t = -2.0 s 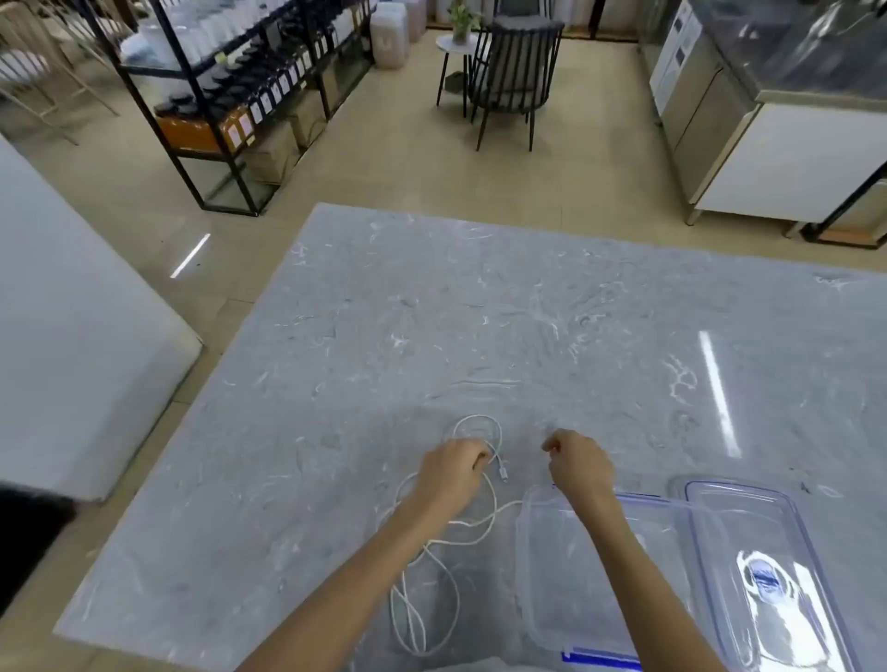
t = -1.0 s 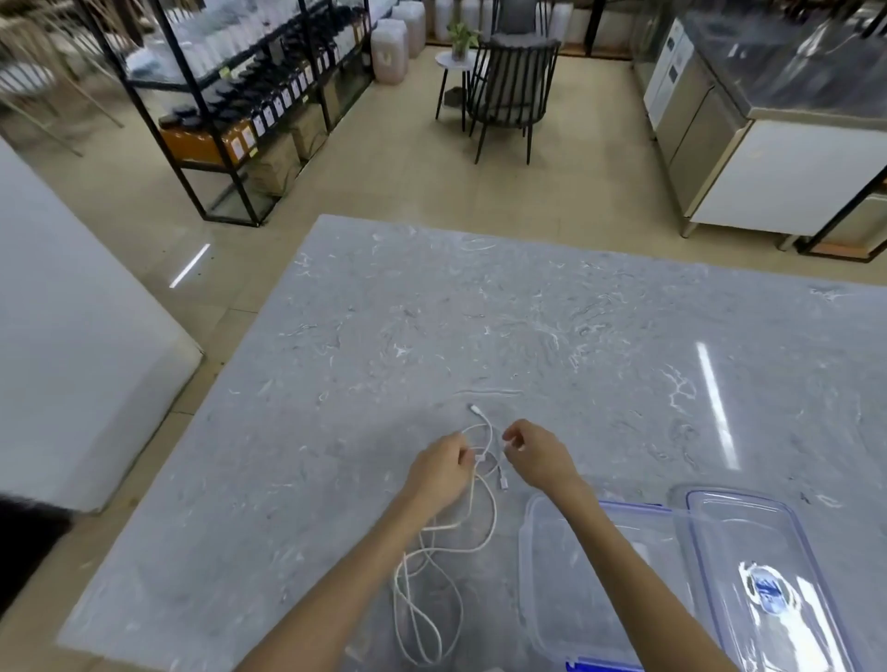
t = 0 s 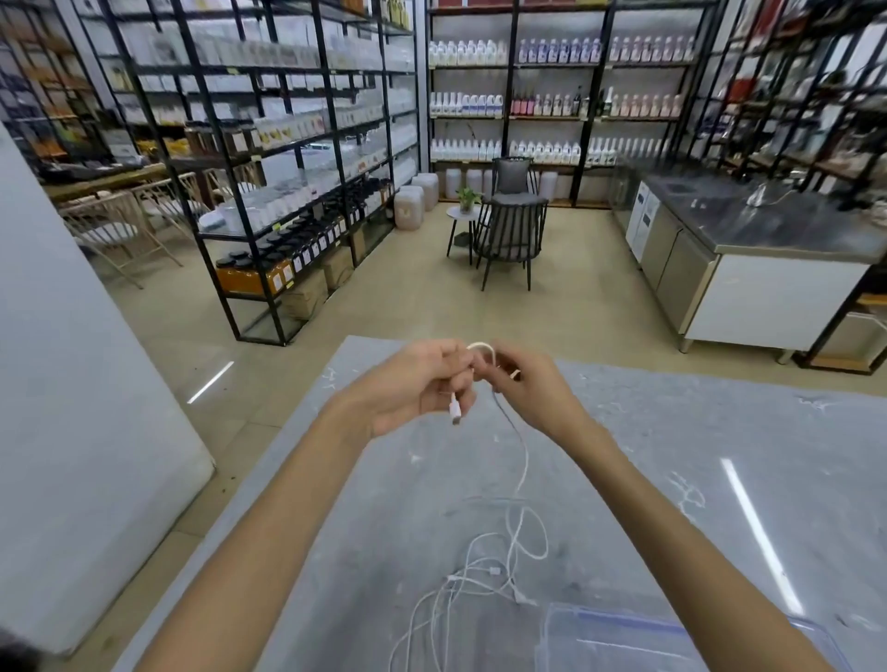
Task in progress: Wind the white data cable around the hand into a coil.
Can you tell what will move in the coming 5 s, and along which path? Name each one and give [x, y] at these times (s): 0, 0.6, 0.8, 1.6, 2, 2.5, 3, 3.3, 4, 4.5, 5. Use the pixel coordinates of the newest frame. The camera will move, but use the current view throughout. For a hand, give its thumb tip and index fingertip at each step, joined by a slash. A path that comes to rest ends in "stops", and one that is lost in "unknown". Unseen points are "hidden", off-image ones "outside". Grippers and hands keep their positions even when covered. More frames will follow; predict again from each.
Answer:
off-white data cable: [510, 423] [520, 363] [528, 367] [533, 362] [530, 383] [520, 375] [538, 366] [520, 367] [551, 377] [538, 386] [513, 381]
left hand: [471, 353]/[481, 369] [501, 390]/[509, 411] [495, 389]/[509, 408] [500, 342]/[528, 342] [503, 352]/[529, 360] [529, 337]/[550, 367] [560, 281]/[614, 341] [540, 278]/[575, 302] [542, 310]/[571, 421] [533, 298]/[597, 394] [488, 300]/[571, 370]
right hand: [480, 367]/[474, 376] [512, 365]/[506, 374] [531, 354]/[523, 363] [560, 427]/[591, 385] [537, 443]/[514, 445] [548, 354]/[529, 328] [560, 314]/[545, 311] [516, 377]/[498, 393] [559, 337]/[562, 339] [545, 393]/[534, 405] [589, 436]/[597, 453]

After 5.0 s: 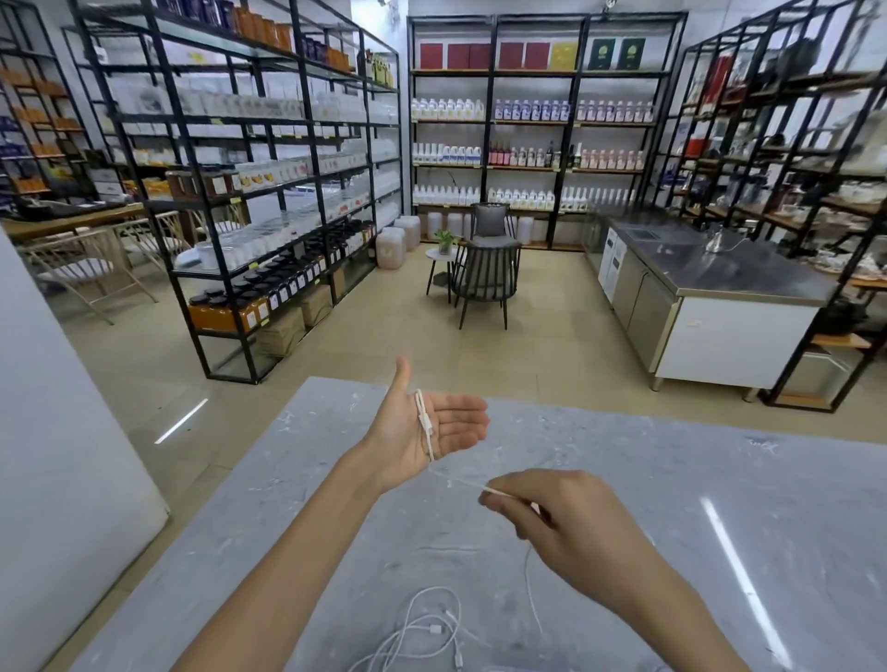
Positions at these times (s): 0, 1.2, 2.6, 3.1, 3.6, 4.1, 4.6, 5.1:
off-white data cable: [427, 432] [485, 465] [448, 459] [452, 466] [477, 504] [482, 486] [427, 460] [445, 495]
left hand: [411, 350]/[489, 420] [489, 369]/[565, 500] [443, 370]/[529, 457] [464, 386]/[511, 436] [499, 411]/[554, 540] [515, 413]/[527, 514] [408, 369]/[424, 436] [418, 425]/[450, 458]
right hand: [488, 491]/[504, 507] [493, 422]/[492, 430] [456, 484]/[449, 467] [457, 496]/[451, 486] [470, 498]/[467, 436] [475, 482]/[486, 462] [474, 463]/[481, 449] [464, 456]/[442, 465]

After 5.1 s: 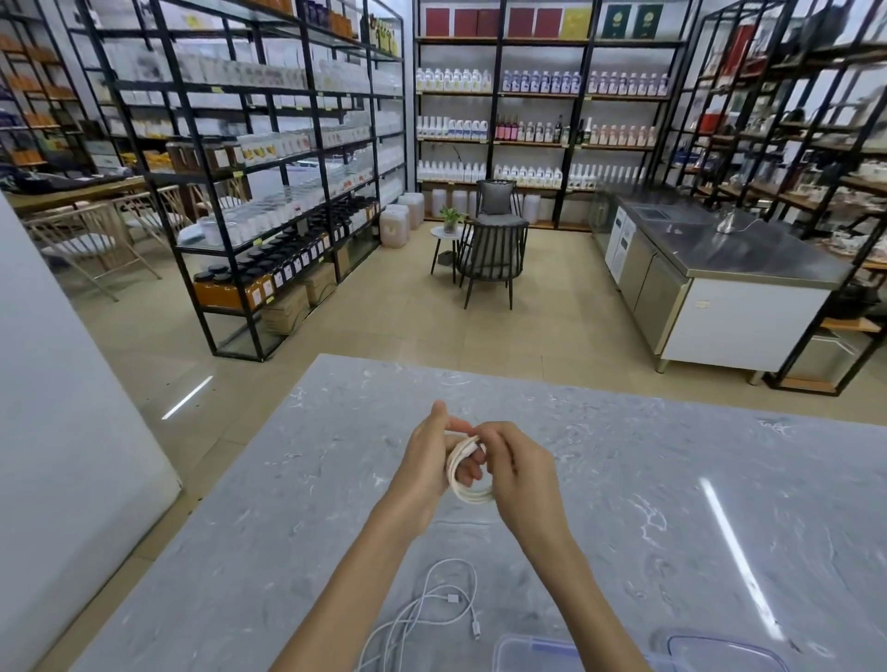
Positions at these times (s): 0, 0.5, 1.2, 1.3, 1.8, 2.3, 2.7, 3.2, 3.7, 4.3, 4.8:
off-white data cable: [471, 470] [477, 459] [489, 462] [490, 461] [507, 447] [502, 452] [510, 455] [521, 472] [503, 470] [497, 480] [495, 456]
left hand: [444, 401]/[475, 433] [454, 436]/[461, 425] [459, 432]/[470, 448] [460, 432]/[471, 447] [472, 426]/[489, 433] [472, 428]/[489, 433] [485, 438]/[505, 417] [504, 461]/[518, 420] [493, 453]/[476, 409] [471, 460]/[474, 456] [446, 417]/[447, 411]
right hand: [490, 432]/[469, 440] [491, 434]/[469, 431] [499, 451]/[488, 434] [497, 454]/[493, 426] [550, 419]/[548, 407] [525, 456]/[502, 426] [525, 425]/[523, 408] [524, 420]/[523, 398] [514, 431]/[515, 407] [506, 445]/[509, 422] [512, 431]/[519, 407]

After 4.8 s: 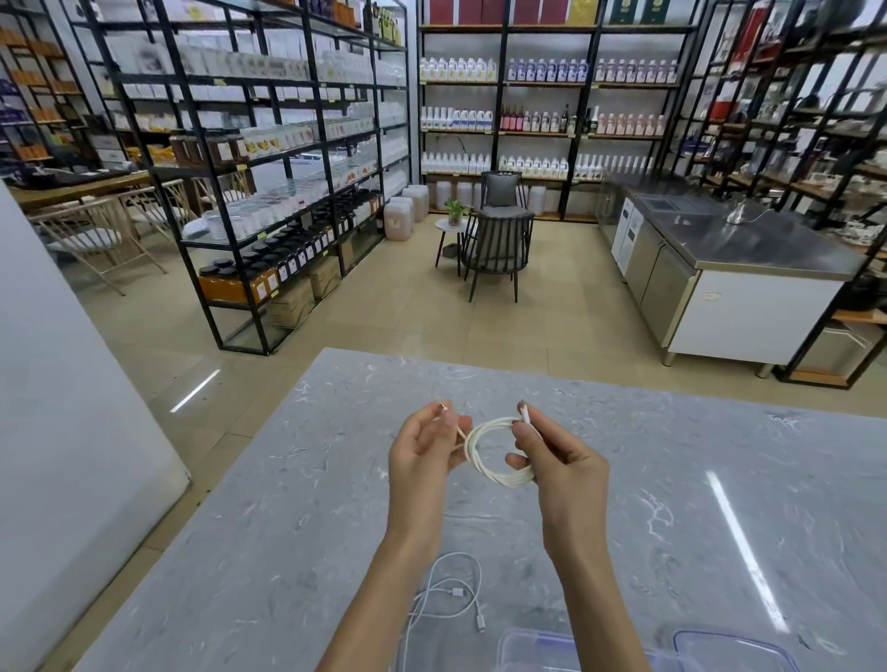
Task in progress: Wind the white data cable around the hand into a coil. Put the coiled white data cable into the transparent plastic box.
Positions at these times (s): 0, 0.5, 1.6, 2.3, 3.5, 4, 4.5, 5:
off-white data cable: [499, 452] [497, 477] [528, 537] outside outside outside stops
white data cable: [443, 596] [443, 596] [443, 596] [443, 596] [443, 596] [443, 596] [443, 596] [434, 660]
left hand: [449, 412]/[450, 406] [470, 463]/[470, 425] [485, 517]/[529, 488] [560, 667]/[571, 663] outside outside/[497, 655] outside/[497, 657] [430, 636]/[433, 629]
right hand: [517, 426]/[524, 402] [516, 448]/[517, 423] [542, 524]/[525, 530] outside/[608, 668] outside outside outside [537, 644]/[526, 637]

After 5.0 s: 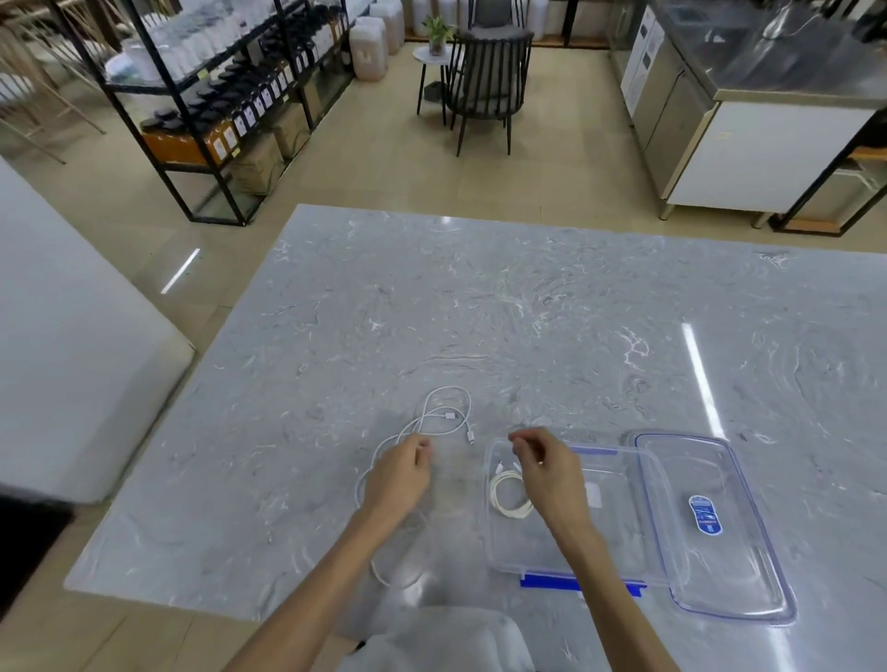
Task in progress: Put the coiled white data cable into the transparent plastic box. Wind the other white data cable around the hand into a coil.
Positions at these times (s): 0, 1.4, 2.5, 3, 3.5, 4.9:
white data cable: [420, 430] [350, 150] outside outside outside outside
left hand: [426, 446]/[429, 442] [396, 149]/[400, 163] outside outside outside/[453, 47] outside
right hand: [519, 445]/[509, 441] [417, 188]/[399, 195] unknown

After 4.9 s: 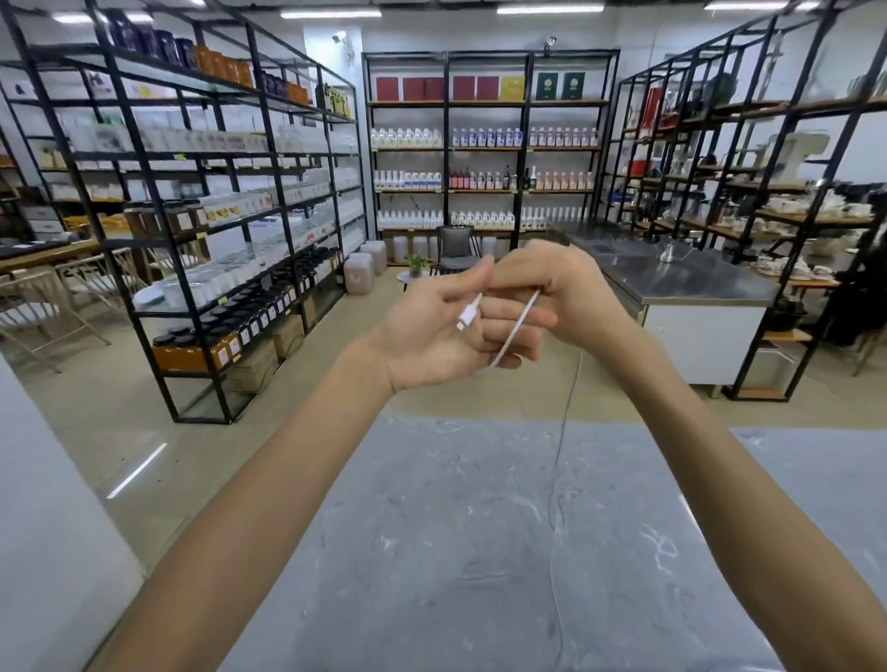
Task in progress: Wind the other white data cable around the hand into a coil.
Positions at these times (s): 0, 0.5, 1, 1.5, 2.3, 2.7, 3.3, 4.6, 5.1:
white data cable: [506, 333] [525, 328] [527, 329] [433, 356] [432, 330] [457, 353] [418, 293] [512, 347] [444, 333]
left hand: [504, 277]/[547, 325] [514, 317]/[532, 356] [556, 342]/[595, 365] [447, 271]/[483, 326] [408, 249]/[491, 322] [450, 292]/[508, 367] [395, 222]/[464, 279] [541, 330]/[596, 341] [464, 297]/[501, 316]
right hand: [492, 287]/[476, 291] [528, 339]/[494, 329] [521, 226]/[513, 229] [438, 403]/[441, 413] [441, 358]/[438, 389] [477, 319]/[482, 335] [432, 391]/[423, 405] [501, 284]/[505, 281] [460, 381]/[462, 398]

